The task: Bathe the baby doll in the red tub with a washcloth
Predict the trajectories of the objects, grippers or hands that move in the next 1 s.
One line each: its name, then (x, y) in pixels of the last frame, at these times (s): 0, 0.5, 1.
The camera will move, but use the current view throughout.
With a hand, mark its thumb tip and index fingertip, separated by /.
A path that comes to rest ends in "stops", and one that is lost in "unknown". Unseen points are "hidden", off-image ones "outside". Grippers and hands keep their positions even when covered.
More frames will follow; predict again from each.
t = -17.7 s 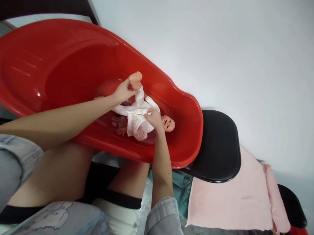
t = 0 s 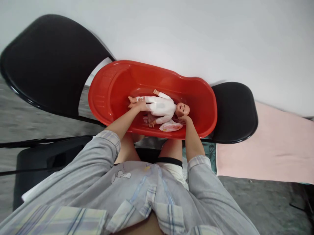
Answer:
pink and white washcloth: (171, 127) (179, 129) (189, 108)
left hand: (150, 110)/(145, 96) (169, 109)/(168, 101) (179, 114)/(180, 103)

